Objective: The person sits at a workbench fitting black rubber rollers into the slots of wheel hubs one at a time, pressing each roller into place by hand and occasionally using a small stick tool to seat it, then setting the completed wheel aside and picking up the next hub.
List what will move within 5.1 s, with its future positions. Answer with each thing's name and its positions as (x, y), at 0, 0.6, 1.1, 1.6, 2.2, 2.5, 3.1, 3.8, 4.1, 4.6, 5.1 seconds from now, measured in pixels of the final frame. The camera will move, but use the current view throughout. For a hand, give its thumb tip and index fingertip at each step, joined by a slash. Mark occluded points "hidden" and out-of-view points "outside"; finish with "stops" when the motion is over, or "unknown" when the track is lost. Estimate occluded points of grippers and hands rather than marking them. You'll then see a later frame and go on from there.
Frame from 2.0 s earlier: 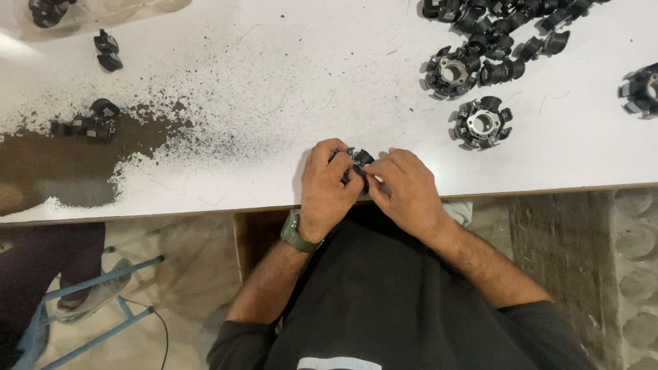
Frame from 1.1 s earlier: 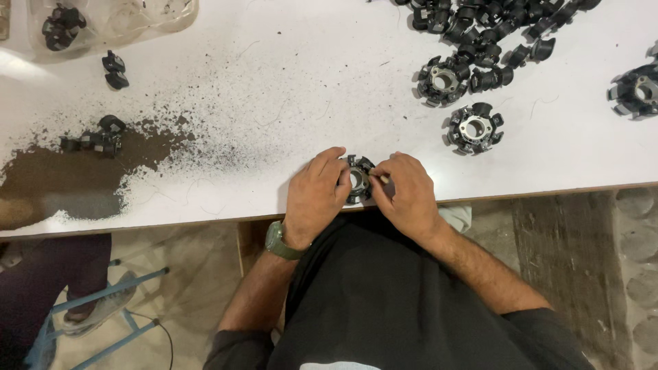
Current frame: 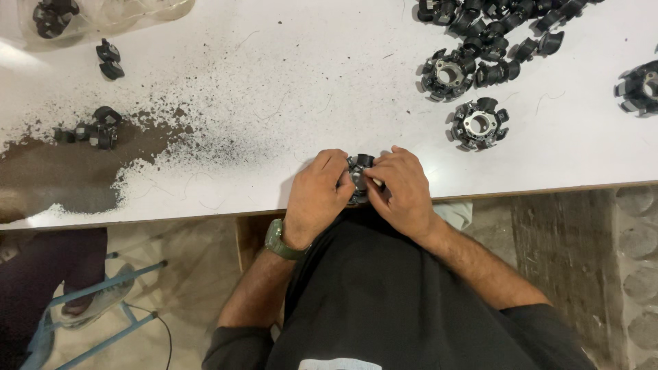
small blade with taped handle: (375, 181) (442, 165) (524, 159) (560, 161) (507, 142) (465, 140) (450, 146) (445, 157) (431, 162) (406, 163) (396, 197)
black slotted hub with metal centre: (355, 180) (371, 175) (445, 69) hidden hidden hidden (635, 18) stops
black slotted hub with metal centre: (446, 75) (446, 75) (460, 74) hidden hidden hidden hidden hidden hidden hidden hidden
black slotted hub with metal centre: (478, 124) (478, 124) (478, 124) (526, 99) hidden hidden hidden hidden hidden hidden hidden
black roller spool: hidden hidden hidden hidden hidden hidden hidden (368, 159) (377, 168) (390, 176) (384, 177)
black roller spool: hidden hidden hidden hidden hidden hidden hidden (352, 140) (335, 143) stops
bunch of black roller spools: (95, 129) (95, 129) (95, 129) (95, 129) (89, 135) (94, 118) (276, 91) (373, 125) stops
left hand: (345, 173)/(346, 159) (393, 201)/(379, 145) (465, 91)/(461, 28) (571, 106)/(627, 51) (113, 134)/(76, 120) (124, 86)/(57, 64) (292, 109)/(295, 99) (381, 182)/(357, 154) (374, 178)/(384, 154) (379, 190)/(386, 177) (372, 186)/(371, 178)
right hand: (367, 182)/(368, 171) (443, 170)/(452, 165) (522, 164)/(542, 159) (561, 168)/(577, 167) (511, 153)/(527, 146) (468, 147)/(483, 142) (453, 154)/(464, 142) (447, 164)/(455, 152) (434, 179)/(427, 169) (391, 190)/(399, 169) (392, 198)/(398, 188)

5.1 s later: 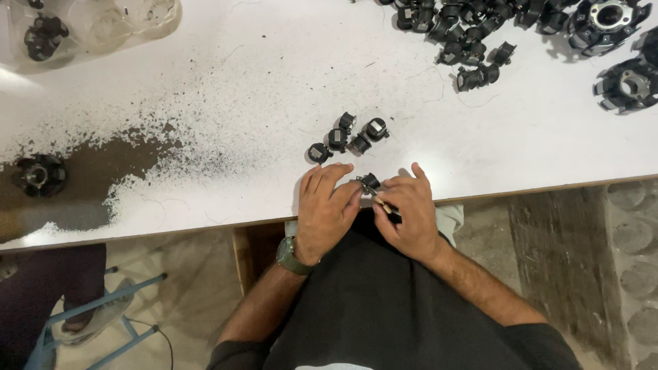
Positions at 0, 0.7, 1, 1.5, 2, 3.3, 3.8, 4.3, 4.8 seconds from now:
small blade with taped handle: (381, 202) (381, 203) (385, 206) (382, 210) hidden (380, 168) (379, 205) (385, 201) (381, 172)
black roller spool: (369, 183) (370, 181) (367, 181) (365, 182) (364, 181) (369, 186) (366, 187) (369, 182) (420, 156)
black roller spool: (319, 153) (319, 153) (319, 153) (319, 153) (319, 153) (319, 153) (319, 153) (319, 153) (337, 182)
left hand: (358, 193)/(356, 184) (364, 192)/(361, 186) (359, 193)/(359, 189) (358, 194)/(359, 188) (357, 192)/(358, 188) (349, 190)/(346, 188) (356, 195)/(351, 194) (358, 191)/(353, 190) (334, 189)/(335, 165)
right hand: (378, 203)/(383, 194) (376, 202)/(377, 194) (376, 202)/(380, 198) (375, 202)/(373, 198) (375, 199)/(370, 193) (370, 200)/(373, 179) (372, 204)/(375, 196) (379, 194)/(379, 188) (376, 201)/(374, 183)

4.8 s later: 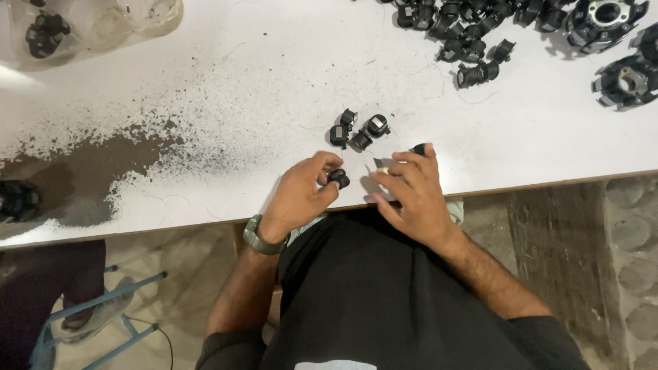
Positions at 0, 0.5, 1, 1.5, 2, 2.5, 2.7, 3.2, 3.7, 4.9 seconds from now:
small blade with taped handle: (381, 169) (375, 166) (393, 162) (372, 165) (387, 171) (372, 200) stops
black roller spool: (338, 179) (358, 183) (355, 180) stops
left hand: (335, 185)/(337, 161) (351, 196)/(359, 170) (353, 190)/(354, 175) (349, 192)/(352, 184) (343, 241)/(334, 213) (349, 190)/(344, 182) stops
right hand: (377, 197)/(375, 179) (365, 194)/(369, 177) (381, 195)/(383, 174) (363, 195)/(368, 174) (378, 189)/(379, 180) (368, 200)/(368, 191) (366, 198)/(367, 191) stops

